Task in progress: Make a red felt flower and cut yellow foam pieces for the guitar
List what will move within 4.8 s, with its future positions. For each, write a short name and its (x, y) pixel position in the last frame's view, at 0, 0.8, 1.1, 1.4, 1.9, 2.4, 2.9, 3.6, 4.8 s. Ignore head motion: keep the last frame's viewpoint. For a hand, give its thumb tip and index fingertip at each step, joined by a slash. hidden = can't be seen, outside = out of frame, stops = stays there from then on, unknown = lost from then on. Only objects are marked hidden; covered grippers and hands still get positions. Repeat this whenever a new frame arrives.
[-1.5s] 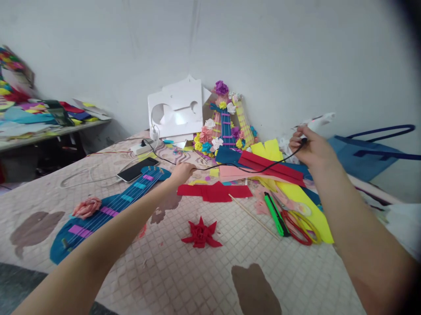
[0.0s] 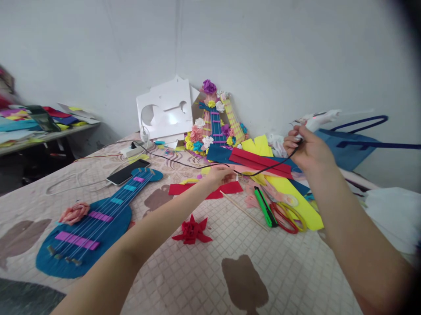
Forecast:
white hot glue gun with black cord: (320, 120) (325, 122) (326, 124) (330, 126) (333, 129) (332, 129) (338, 138) (322, 138) (360, 119)
left hand: (235, 169)/(235, 173) (249, 174)/(251, 180) (245, 168)/(243, 175) (242, 169)/(238, 176) (233, 177)/(234, 178) (243, 168)/(242, 175) (229, 169)/(223, 176) (196, 136)/(194, 133) (231, 174)/(230, 173)
right hand: (295, 127)/(299, 129) (300, 128)/(304, 129) (298, 128)/(304, 132) (299, 130)/(307, 134) (303, 129)/(310, 133) (302, 131)/(309, 134) (309, 135)/(317, 141) (295, 142)/(302, 145) (312, 123)/(319, 123)

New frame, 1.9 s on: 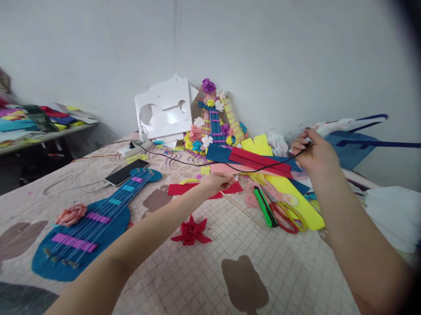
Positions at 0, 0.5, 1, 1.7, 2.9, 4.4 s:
white hot glue gun with black cord: (332, 128) (332, 128) (337, 137) (322, 137) (358, 118) (184, 149)
left hand: (232, 177)/(233, 178) (242, 168)/(240, 175) (228, 169)/(222, 176) (194, 136)/(192, 133) (230, 173)/(229, 173) (192, 194)/(193, 194)
right hand: (302, 128)/(309, 132) (301, 131)/(308, 134) (308, 135)/(316, 140) (294, 141)/(301, 145) (311, 122)/(318, 122) (183, 156)/(183, 152)

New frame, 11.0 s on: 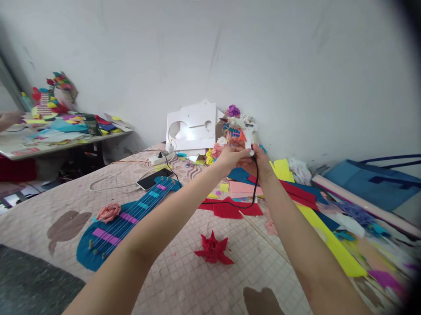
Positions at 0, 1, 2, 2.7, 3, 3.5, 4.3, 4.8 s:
white hot glue gun with black cord: (246, 134) (264, 142) (204, 165) (203, 168) (202, 170) (201, 170) (205, 173) (205, 173)
left hand: (252, 149)/(250, 155) (240, 149)/(244, 145) (224, 227)/(220, 215) (218, 218)/(214, 216) (215, 217)/(213, 215) (216, 218)/(214, 217) (202, 233)/(203, 232) (200, 240)/(203, 242)
right hand: (251, 142)/(235, 143) (246, 134)/(241, 138) (205, 171)/(205, 170) (205, 177)/(205, 173) (203, 177)/(205, 176) (201, 180)/(202, 175) (238, 226)/(235, 229) (231, 262)/(234, 265)

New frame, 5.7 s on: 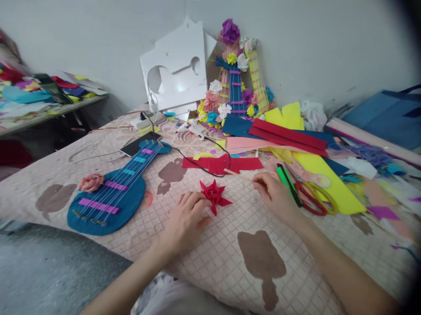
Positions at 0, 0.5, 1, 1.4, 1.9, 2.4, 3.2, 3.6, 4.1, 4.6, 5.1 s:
thin wooden skewer: (245, 179) (221, 210) (220, 210) (219, 210) (218, 211) (217, 212) (218, 211) (219, 200) (219, 210) (219, 200) (218, 212)
right hand: (255, 185)/(253, 186) (227, 211)/(224, 213) (226, 213)/(221, 213) (223, 214)/(219, 210) (220, 213)/(218, 212) (219, 215)/(218, 214) (221, 214)/(213, 203) (221, 213)/(214, 203) (221, 213)/(214, 202) (221, 214)/(212, 205) (222, 213)/(213, 201)

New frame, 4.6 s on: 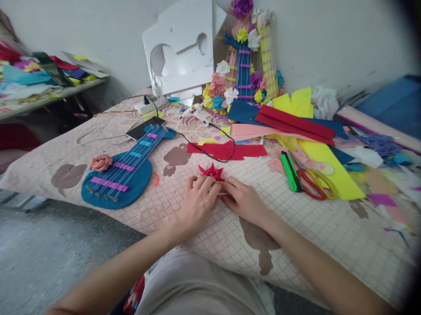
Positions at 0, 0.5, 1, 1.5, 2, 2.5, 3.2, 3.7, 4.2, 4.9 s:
red felt flower: (212, 174) (211, 176) (212, 176) (211, 178) (211, 178) (210, 179) (211, 182) stops
thin wooden skewer: (222, 183) (221, 194) (219, 188) (218, 193) (218, 193) hidden hidden hidden hidden hidden
left hand: (216, 193)/(219, 192) (209, 193)/(211, 195) (210, 193)/(213, 188) (214, 194)/(213, 195) stops
right hand: (225, 196)/(216, 187) (225, 195)/(217, 184) (224, 192)/(220, 190) (220, 195)/(219, 192) (219, 195)/(218, 195) stops

